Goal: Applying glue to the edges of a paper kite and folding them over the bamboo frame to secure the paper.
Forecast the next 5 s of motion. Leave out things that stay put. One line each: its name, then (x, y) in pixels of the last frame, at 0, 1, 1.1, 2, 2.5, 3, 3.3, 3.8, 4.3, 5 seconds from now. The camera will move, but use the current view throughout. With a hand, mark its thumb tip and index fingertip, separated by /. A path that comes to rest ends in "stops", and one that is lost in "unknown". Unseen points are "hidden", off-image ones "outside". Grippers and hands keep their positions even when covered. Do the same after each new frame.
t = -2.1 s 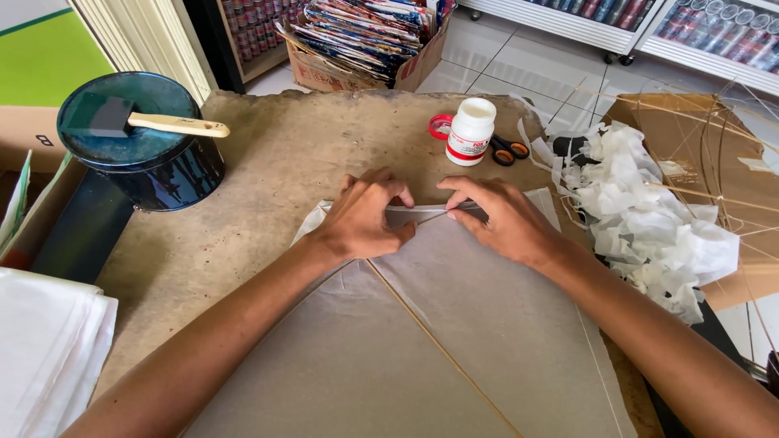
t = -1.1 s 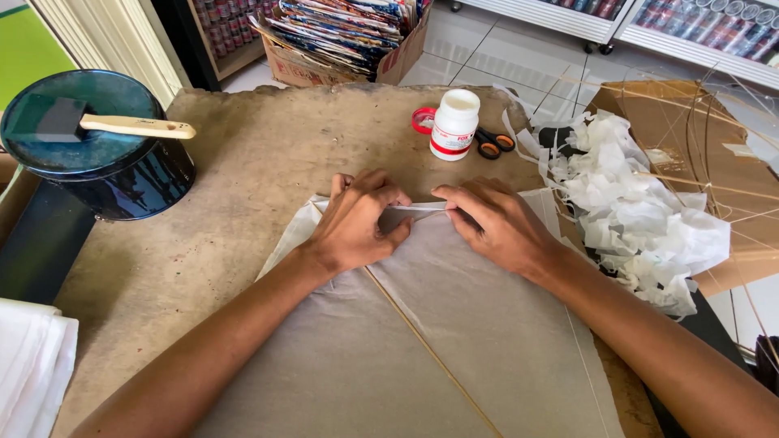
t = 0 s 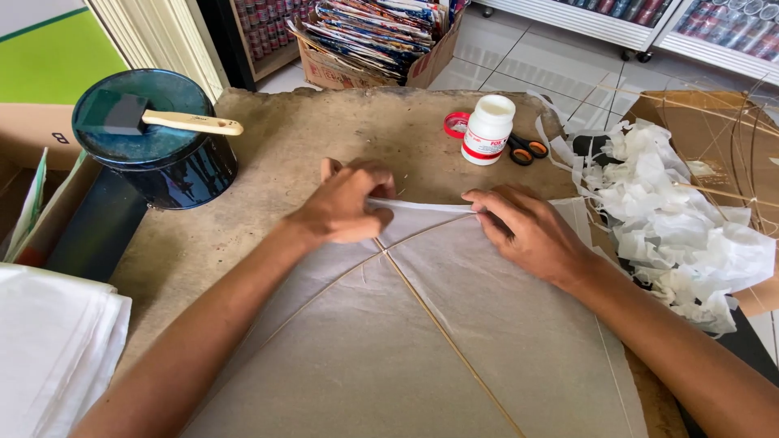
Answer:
left hand: (379, 217)/(386, 211) (350, 193)/(359, 195) (349, 196)/(357, 196) (342, 206)/(353, 198) (343, 203)/(349, 196) (345, 202)/(349, 190) (347, 204)/(349, 190) (344, 206)/(348, 193) (344, 207)/(348, 195) (338, 206)/(349, 200)
right hand: (478, 213)/(461, 200) (478, 212)/(463, 200) (479, 216)/(463, 195) (476, 223)/(462, 192) (405, 222)/(389, 189) (364, 197)/(347, 169) (359, 191)/(338, 164) (359, 189)/(339, 159) (374, 211)/(355, 164) (411, 219)/(386, 181)

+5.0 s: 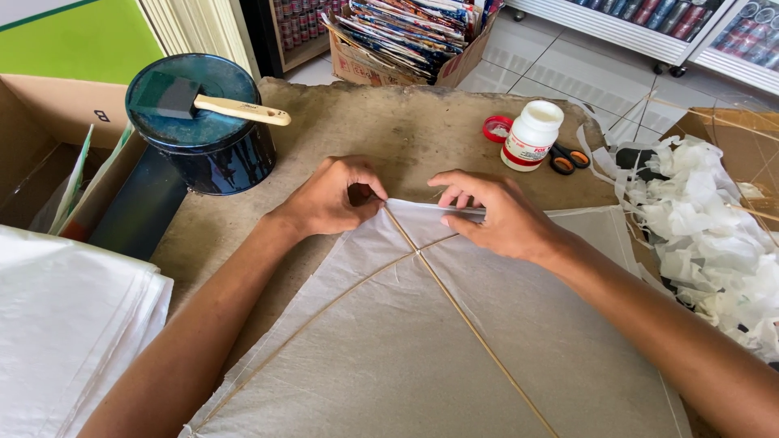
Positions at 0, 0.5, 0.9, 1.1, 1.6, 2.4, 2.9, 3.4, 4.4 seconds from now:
left hand: (379, 204)/(390, 198) (379, 210)/(385, 202) (403, 215)/(405, 191) (429, 229)/(431, 200) (452, 243)/(453, 203) (451, 225)/(447, 207) (456, 243)/(452, 218) (456, 240)/(457, 224) (457, 242)/(461, 222)
right hand: (451, 222)/(429, 182) (491, 228)/(477, 185) (496, 227)/(484, 179) (502, 225)/(489, 179) (506, 225)/(492, 183) (504, 224)/(488, 189) (504, 225)/(494, 196) stops

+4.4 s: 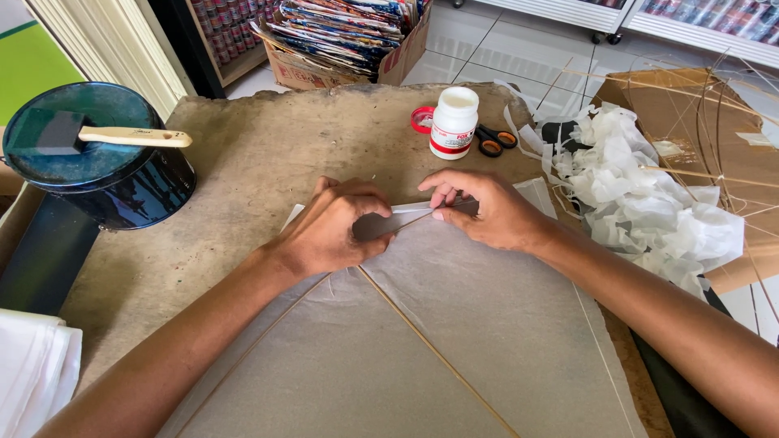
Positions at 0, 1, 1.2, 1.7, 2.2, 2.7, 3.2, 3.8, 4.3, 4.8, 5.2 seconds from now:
left hand: (387, 240)/(390, 220) (384, 237)/(389, 230) (384, 237)/(389, 230) (384, 238)/(390, 233) (385, 237)/(388, 232) (389, 238)/(389, 230) (389, 241)/(385, 234) (387, 240)/(393, 221) (388, 241)/(392, 226) (387, 242)/(412, 213) (391, 241)/(415, 216)
right hand: (436, 216)/(421, 192) (435, 208)/(425, 197) (437, 207)/(427, 199) (437, 210)/(426, 197) (467, 219)/(433, 191) (464, 224)/(417, 192) (456, 237)/(405, 199) (473, 220)/(430, 167) (484, 213)/(446, 159) (488, 218)/(438, 180) (481, 229)/(427, 198)

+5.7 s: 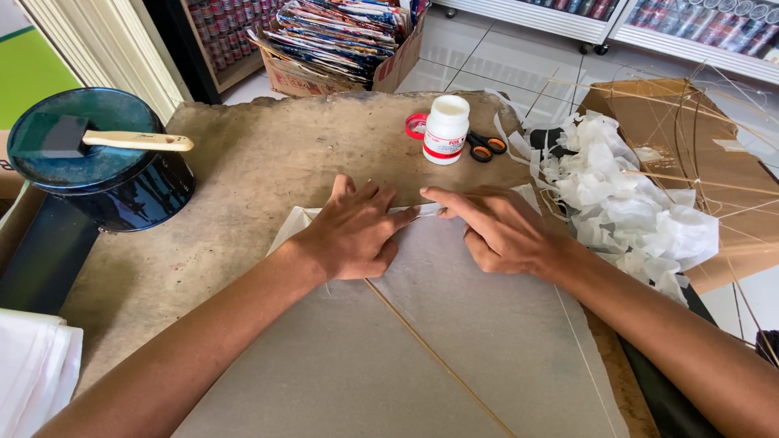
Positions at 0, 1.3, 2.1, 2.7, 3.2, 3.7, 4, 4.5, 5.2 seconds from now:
white paper kite with bamboo frame: (415, 335) (403, 326) (400, 323) stops
left hand: (388, 241)/(413, 216) (351, 242)/(362, 204) (295, 233)/(313, 204) (292, 219)/(304, 212) (292, 226)/(294, 227) (294, 226)/(289, 232) (295, 225)/(290, 234) (289, 228)/(288, 236) (289, 232)/(308, 231)
right hand: (474, 223)/(423, 192) (423, 221)/(411, 203) (365, 233)/(343, 207) (355, 228)/(335, 207) (354, 227)/(334, 213) (353, 228)/(331, 209) (361, 228)/(329, 210) (371, 231)/(327, 211) (363, 230)/(318, 208)

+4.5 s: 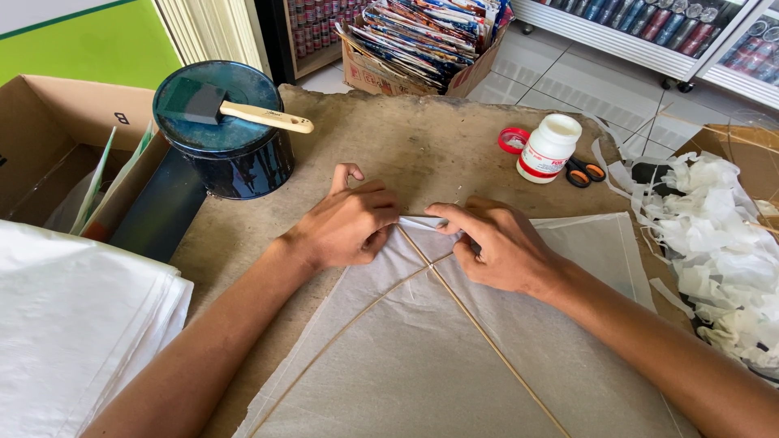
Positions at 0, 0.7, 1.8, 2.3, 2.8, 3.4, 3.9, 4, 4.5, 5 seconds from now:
left hand: (385, 224)/(383, 231) (383, 227)/(400, 229) (387, 230)/(399, 230) (382, 224)/(395, 212) (382, 216)/(392, 208) (384, 216)/(392, 216) (376, 209)/(385, 214) (371, 208)/(388, 217) (375, 217)/(380, 230) (376, 219)/(384, 228)
right hand: (465, 240)/(427, 213) (458, 237)/(420, 209) (509, 235)/(466, 200) (467, 238)/(443, 193) (410, 246)/(396, 189) (411, 244)/(389, 195) (409, 243)/(387, 188) (409, 244)/(389, 178) (411, 244)/(399, 172) (420, 244)/(400, 180)

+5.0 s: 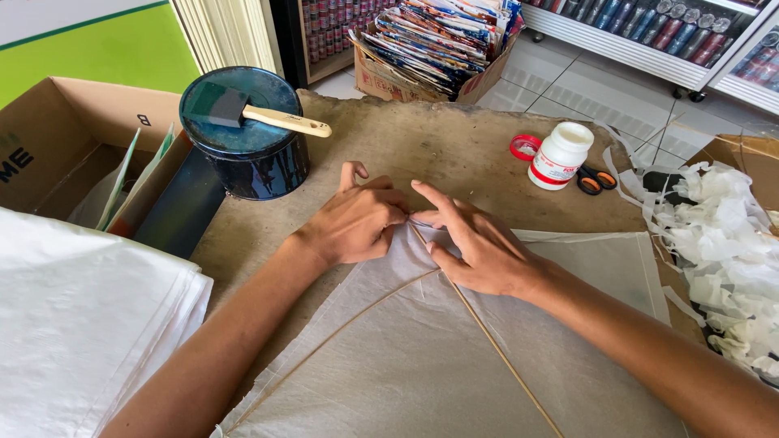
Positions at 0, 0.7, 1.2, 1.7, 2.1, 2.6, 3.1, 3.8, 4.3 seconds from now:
left hand: (389, 222)/(397, 231) (385, 218)/(386, 227) (393, 227)/(396, 235) (393, 225)/(394, 233) (412, 238)/(423, 246) (416, 236)/(425, 238) (418, 230)/(426, 229) (409, 223)/(420, 226) (405, 224)/(420, 227)
right hand: (433, 248)/(415, 184) (433, 251)/(411, 188) (443, 252)/(422, 189) (496, 249)/(457, 199) (493, 257)/(466, 199) (494, 253)/(474, 201) (475, 243)/(446, 231) stops

